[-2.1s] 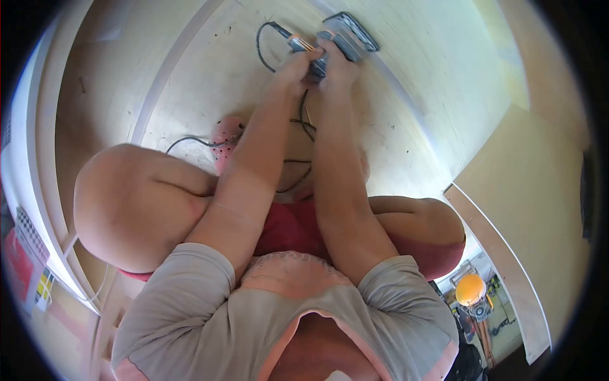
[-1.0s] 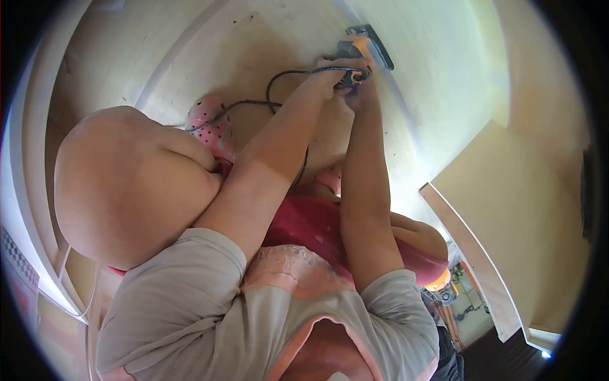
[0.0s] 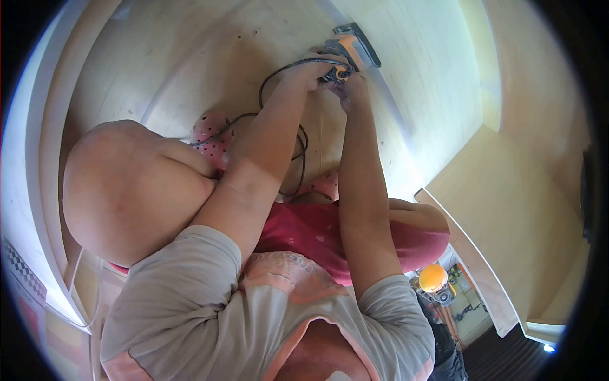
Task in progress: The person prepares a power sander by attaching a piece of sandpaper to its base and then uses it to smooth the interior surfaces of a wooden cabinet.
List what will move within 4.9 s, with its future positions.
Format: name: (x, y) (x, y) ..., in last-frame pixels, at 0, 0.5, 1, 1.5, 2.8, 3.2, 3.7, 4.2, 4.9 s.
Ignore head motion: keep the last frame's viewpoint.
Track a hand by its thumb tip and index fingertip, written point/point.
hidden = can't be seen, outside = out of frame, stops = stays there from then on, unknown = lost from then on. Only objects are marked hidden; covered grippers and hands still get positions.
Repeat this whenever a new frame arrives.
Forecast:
orange and gray power sander: (350, 52) (332, 27) (326, 20) outside (334, 22) outside (345, 33) (345, 38) (364, 63)
left hand: (347, 64)/(339, 64) (326, 35)/(326, 36) (306, 19)/(308, 22) outside (316, 24)/(318, 30) outside/(297, 6) (328, 36)/(331, 43) (324, 47)/(328, 48) (349, 70)/(350, 75)
right hand: (342, 65)/(335, 63) (338, 95)/(348, 74) (321, 129)/(325, 95) (331, 126)/(334, 93) (328, 121)/(328, 88) (328, 123)/(329, 93) (355, 74)/(351, 74) (334, 43)/(327, 45) (350, 66)/(344, 70)

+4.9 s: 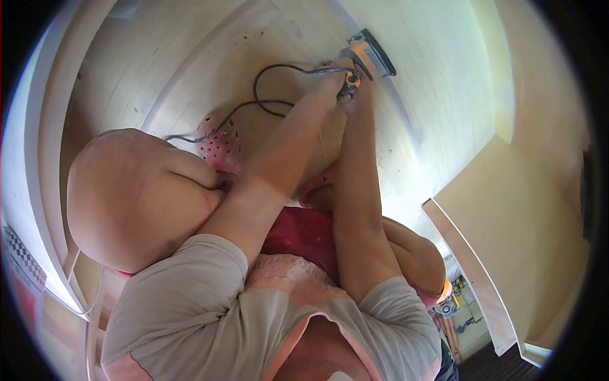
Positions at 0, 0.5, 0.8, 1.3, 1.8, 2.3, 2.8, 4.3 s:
orange and gray power sander: (367, 59) (343, 26) (371, 66) (360, 61) (336, 30) (345, 42) (354, 52) (354, 40)
left hand: (351, 67)/(353, 72) (317, 27)/(321, 42) (356, 98)/(345, 70) (333, 51)/(336, 60) (309, 23)/(287, 24) (319, 35)/(297, 32) (330, 47)/(308, 42) (372, 60)/(328, 42)
right hand: (353, 63)/(346, 67) (326, 27)/(320, 30) (348, 68)/(344, 65) (350, 65)/(344, 60) (313, 32)/(321, 29) (324, 43)/(331, 38) (337, 54)/(339, 51) (346, 57)/(335, 48)

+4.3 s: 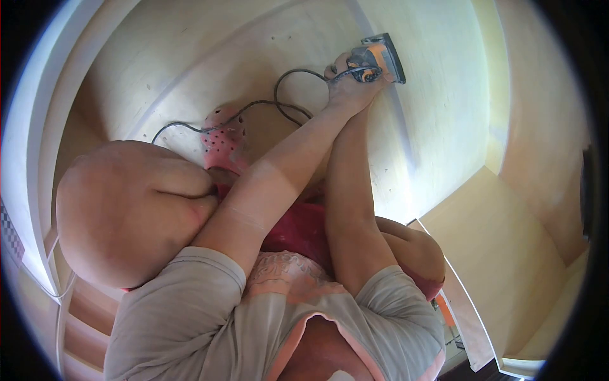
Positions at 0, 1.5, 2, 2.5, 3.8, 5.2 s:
orange and gray power sander: (376, 61) (362, 43) (384, 95) (380, 78) (396, 130) (350, 17)
left hand: (391, 83)/(352, 58) (360, 60)/(327, 41) (384, 124)/(366, 99) (380, 103)/(356, 83) (396, 161)/(382, 137) (356, 40)/(313, 23)
right hand: (365, 75)/(355, 65) (352, 51)/(343, 43) (368, 106)/(364, 97) (364, 86)/(357, 76) (377, 139)/(372, 131) (344, 28)/(332, 22)

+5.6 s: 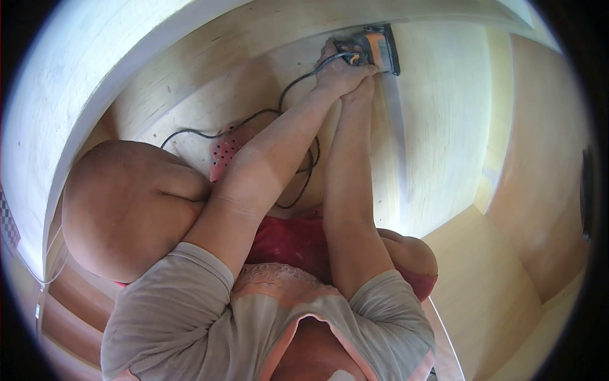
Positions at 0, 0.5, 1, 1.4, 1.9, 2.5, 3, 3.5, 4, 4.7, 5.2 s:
orange and gray power sander: (373, 50) (374, 55) (379, 67) (389, 95) (387, 89) (356, 56) (354, 46) (356, 45) (362, 42) (372, 59) (374, 56)
left hand: (373, 71)/(331, 42) (371, 77)/(334, 48) (380, 82)/(358, 65) (395, 120)/(379, 103) (375, 87)/(356, 86) (349, 79)/(333, 48) (343, 64)/(343, 52) (347, 62)/(336, 45) (349, 60)/(332, 49) (362, 75)/(342, 57) (361, 74)/(341, 59)
right hand: (368, 60)/(356, 53) (366, 64)/(354, 54) (364, 72)/(359, 66) (380, 108)/(372, 98) (376, 109)/(371, 89) (333, 93)/(340, 84) (335, 81)/(335, 76) (333, 80)/(331, 75) (329, 78)/(331, 76) (334, 76)/(340, 68) (332, 80)/(340, 72)

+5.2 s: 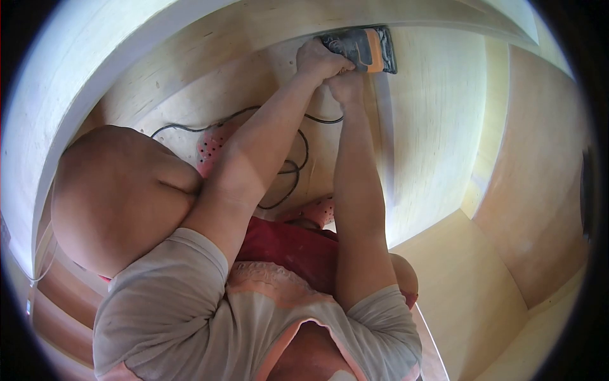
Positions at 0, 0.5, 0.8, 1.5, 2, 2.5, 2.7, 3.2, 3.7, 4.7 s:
orange and gray power sander: (364, 50) (363, 49) (361, 42) (366, 62) (372, 103) (365, 55) (364, 59) (373, 70) (372, 53) (375, 55)
left hand: (351, 68)/(331, 53) (353, 65)/(330, 54) (352, 55)/(339, 51) (359, 81)/(338, 74) (359, 124)/(341, 105) (352, 76)/(333, 66) (351, 83)/(331, 70) (368, 81)/(338, 60) (364, 67)/(335, 39) (371, 70)/(341, 40)
right hand: (321, 75)/(330, 67) (324, 70)/(330, 67) (325, 64)/(327, 65) (329, 86)/(336, 82) (335, 119)/(344, 114) (330, 82)/(334, 82) (330, 86)/(336, 87) (351, 128)/(365, 108) (337, 232)/(342, 207) (338, 233)/(343, 208)

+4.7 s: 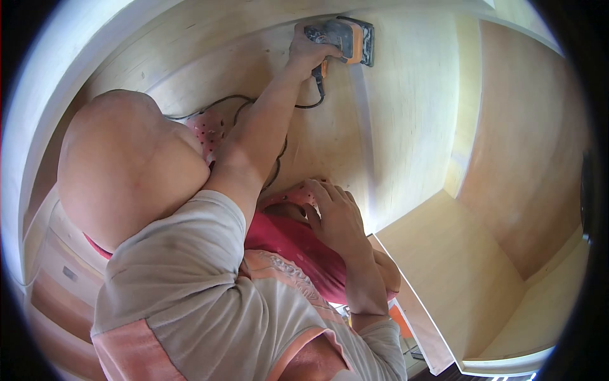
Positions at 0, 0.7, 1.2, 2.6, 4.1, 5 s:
orange and gray power sander: (343, 42) (340, 41) (336, 40) (341, 53) (346, 79) (335, 52)
left hand: (339, 55)/(311, 29) (336, 55)/(309, 32) (331, 51)/(320, 38) (335, 67)/(316, 48) (334, 92)/(325, 78) (326, 66)/(311, 45)
right hand: (309, 206)/(313, 181) (306, 194)/(307, 170) (310, 203)/(311, 181) (307, 192)/(308, 166) (307, 205)/(309, 185) (325, 115)/(346, 96)

